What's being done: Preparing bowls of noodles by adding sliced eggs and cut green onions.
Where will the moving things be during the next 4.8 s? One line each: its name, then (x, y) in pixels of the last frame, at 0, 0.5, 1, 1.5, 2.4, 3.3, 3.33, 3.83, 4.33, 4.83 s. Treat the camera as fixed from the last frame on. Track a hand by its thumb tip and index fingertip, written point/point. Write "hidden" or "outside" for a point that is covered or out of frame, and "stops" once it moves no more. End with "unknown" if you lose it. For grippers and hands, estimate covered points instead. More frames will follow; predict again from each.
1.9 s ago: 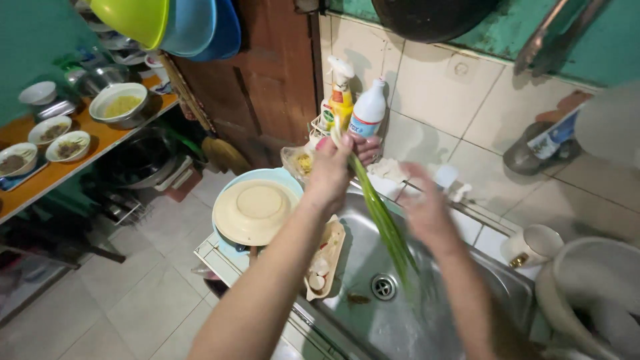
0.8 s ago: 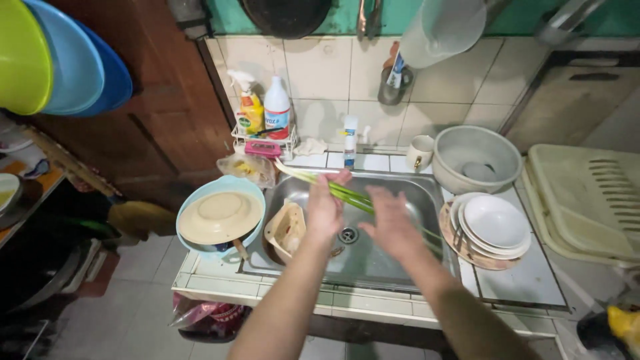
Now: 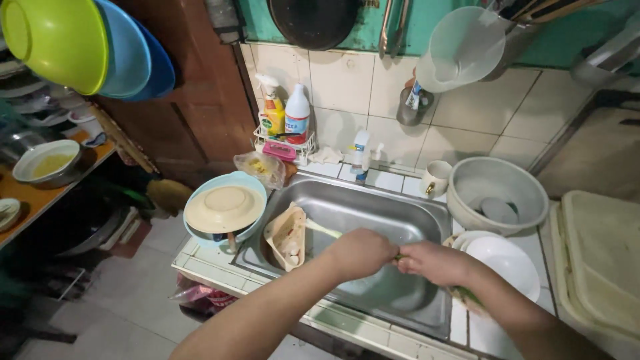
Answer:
bunch of green onions: (396, 257) (387, 233) (364, 252) (359, 293) (364, 251) (382, 251) (383, 257) (384, 278) (346, 286) (137, 357)
black and red kitchen scissors: hidden hidden hidden hidden hidden outside outside outside outside (205, 267)
left hand: (388, 256)/(382, 261) (334, 197)/(346, 199) (318, 241)/(329, 241) (363, 277)/(365, 276) (356, 226)/(354, 228) (396, 239)/(393, 246) (397, 243)/(394, 251) (408, 254)/(412, 256) (367, 246)/(368, 251) (136, 294)/(153, 302)
right hand: (396, 263)/(400, 269) (416, 213)/(410, 221) (392, 226)/(382, 228) (372, 248)/(372, 253) (371, 277)/(375, 265) outside outside outside outside (254, 273)/(247, 277)

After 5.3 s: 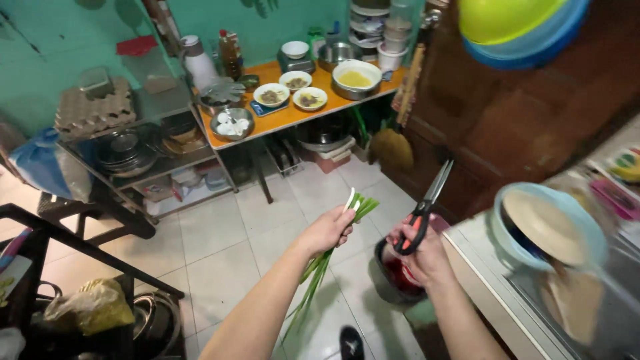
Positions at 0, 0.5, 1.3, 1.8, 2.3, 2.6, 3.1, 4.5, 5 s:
bunch of green onions: (326, 254) (283, 187) (225, 127) (240, 108) (244, 84) (258, 82) (262, 88) stops
black and red kitchen scissors: (422, 210) (318, 128) (270, 87) (272, 67) (283, 60) (273, 78) (274, 81) (279, 87) (278, 85)
left hand: (352, 209)/(355, 220) (301, 157)/(302, 171) (262, 121)/(259, 124) (266, 92)/(265, 104) (269, 76)/(269, 82) (281, 77)/(280, 83) (286, 83)/(289, 92) (290, 85)/(291, 93) (290, 87)/(286, 89)
right hand: (408, 226)/(409, 221) (306, 156)/(314, 147) (263, 105)/(272, 110) (268, 88)/(275, 89) (278, 79)/(281, 81) (267, 89)/(273, 101) (266, 93)/(271, 102) (273, 100)/(274, 106) (271, 98)/(274, 104)

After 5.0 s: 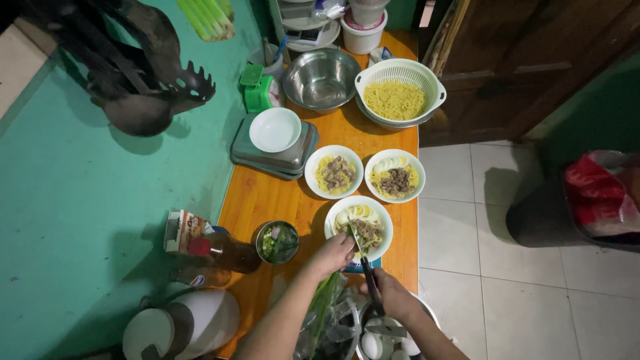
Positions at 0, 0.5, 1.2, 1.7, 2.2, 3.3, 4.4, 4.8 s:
bunch of green onions: (328, 283) (328, 276) (323, 278) (314, 270) (323, 275) (316, 279) (321, 276) (316, 274)
black and red kitchen scissors: (366, 265) (370, 268) (372, 264) (385, 265) (367, 261) (378, 268) (364, 264) (371, 254)
left hand: (352, 240)/(352, 249) (353, 242)/(355, 251) (354, 241)/(356, 253) (338, 224)/(346, 240) (350, 231)/(357, 237) (340, 236)/(345, 245) (350, 235)/(349, 248) (341, 234)/(344, 247)
right hand: (364, 286)/(368, 285) (366, 291)/(368, 284) (366, 282)/(375, 284) (380, 277)/(380, 285) (363, 284)/(373, 284) (376, 286)/(377, 289) (362, 284)/(372, 286) (371, 268)/(368, 270)

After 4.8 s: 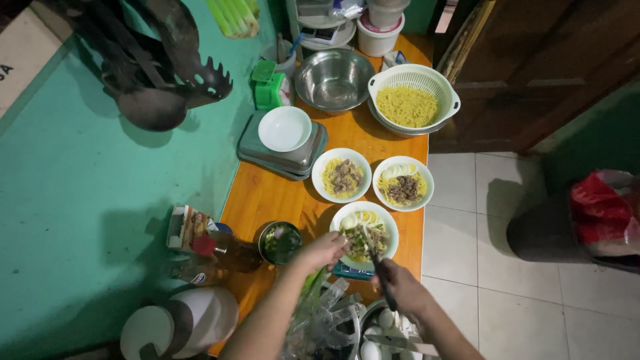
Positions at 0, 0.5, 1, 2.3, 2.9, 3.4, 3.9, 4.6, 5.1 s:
bunch of green onions: (318, 277) (310, 257) (368, 225) (371, 214) (366, 214) (366, 215) (365, 215) (361, 217) (377, 219)
black and red kitchen scissors: (375, 260) (391, 250) (408, 223) (429, 217) (422, 207) (422, 206) (426, 208) (428, 209) (420, 218)
left hand: (345, 238)/(347, 251) (337, 218)/(339, 230) (397, 193)/(398, 205) (400, 179)/(401, 191) (392, 180)/(393, 191) (395, 184)/(396, 195) (394, 183)/(395, 195) (392, 185)/(392, 194) (410, 191)/(412, 201)
right hand: (375, 274)/(371, 277) (389, 270)/(390, 276) (403, 243)/(403, 245) (425, 223)/(426, 240) (421, 210)/(419, 235) (422, 206)/(416, 230) (426, 207)/(421, 235) (428, 208)/(423, 236) (416, 232)/(412, 239)

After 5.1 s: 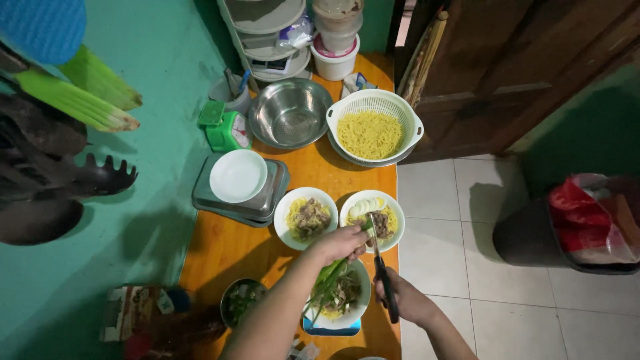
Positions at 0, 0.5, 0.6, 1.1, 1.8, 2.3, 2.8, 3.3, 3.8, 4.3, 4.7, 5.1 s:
black and red kitchen scissors: (379, 262) (385, 253) (389, 256) (385, 252) (385, 253) (383, 254) (380, 251) (379, 251) (380, 252) (385, 249) (388, 260) (378, 251)
left hand: (366, 234)/(370, 244) (370, 225)/(374, 239) (367, 221)/(375, 238) (370, 227)/(372, 236) (367, 225)/(367, 227) (369, 226)/(368, 239) (367, 225)/(366, 239) (364, 222)/(365, 235) (366, 222)/(368, 234) (369, 225)/(370, 236) (360, 225)/(362, 239) (367, 226)/(368, 239)
right hand: (375, 281)/(374, 286) (382, 270)/(382, 278) (382, 268)/(381, 276) (380, 270)/(384, 280) (379, 269)/(383, 278) (376, 272)/(385, 283) (371, 268)/(381, 277) (371, 267)/(376, 274) (373, 267)/(376, 277) (380, 264)/(383, 275) (383, 276)/(382, 286) (369, 271)/(383, 282)

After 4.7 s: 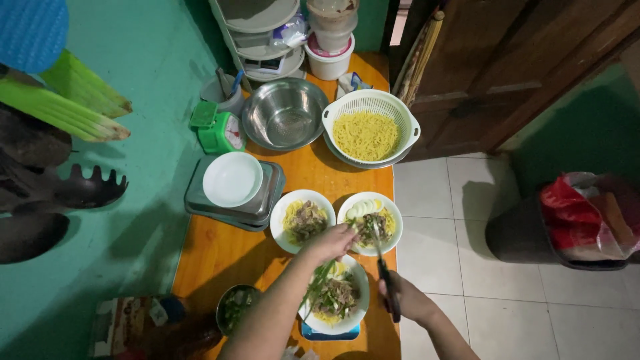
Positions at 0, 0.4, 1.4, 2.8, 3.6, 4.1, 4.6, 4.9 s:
bunch of green onions: (324, 270) (328, 268) (263, 275) (249, 271) (254, 269) (253, 269) (258, 268) (259, 269)
black and red kitchen scissors: (382, 263) (372, 255) (364, 248) (301, 250) stops
left hand: (354, 228)/(356, 243) (360, 230)/(362, 243) (281, 229)/(290, 231) (276, 230)/(281, 242) (279, 226)/(284, 237) (278, 228)/(281, 234) (280, 224)/(285, 232) (281, 227)/(285, 239)
right hand: (377, 280)/(377, 290) (364, 275)/(377, 285) (361, 268)/(359, 273) (298, 270)/(313, 272) (301, 269)/(307, 267) (305, 270)/(309, 271) (306, 270)/(311, 274) (304, 267)/(315, 272)

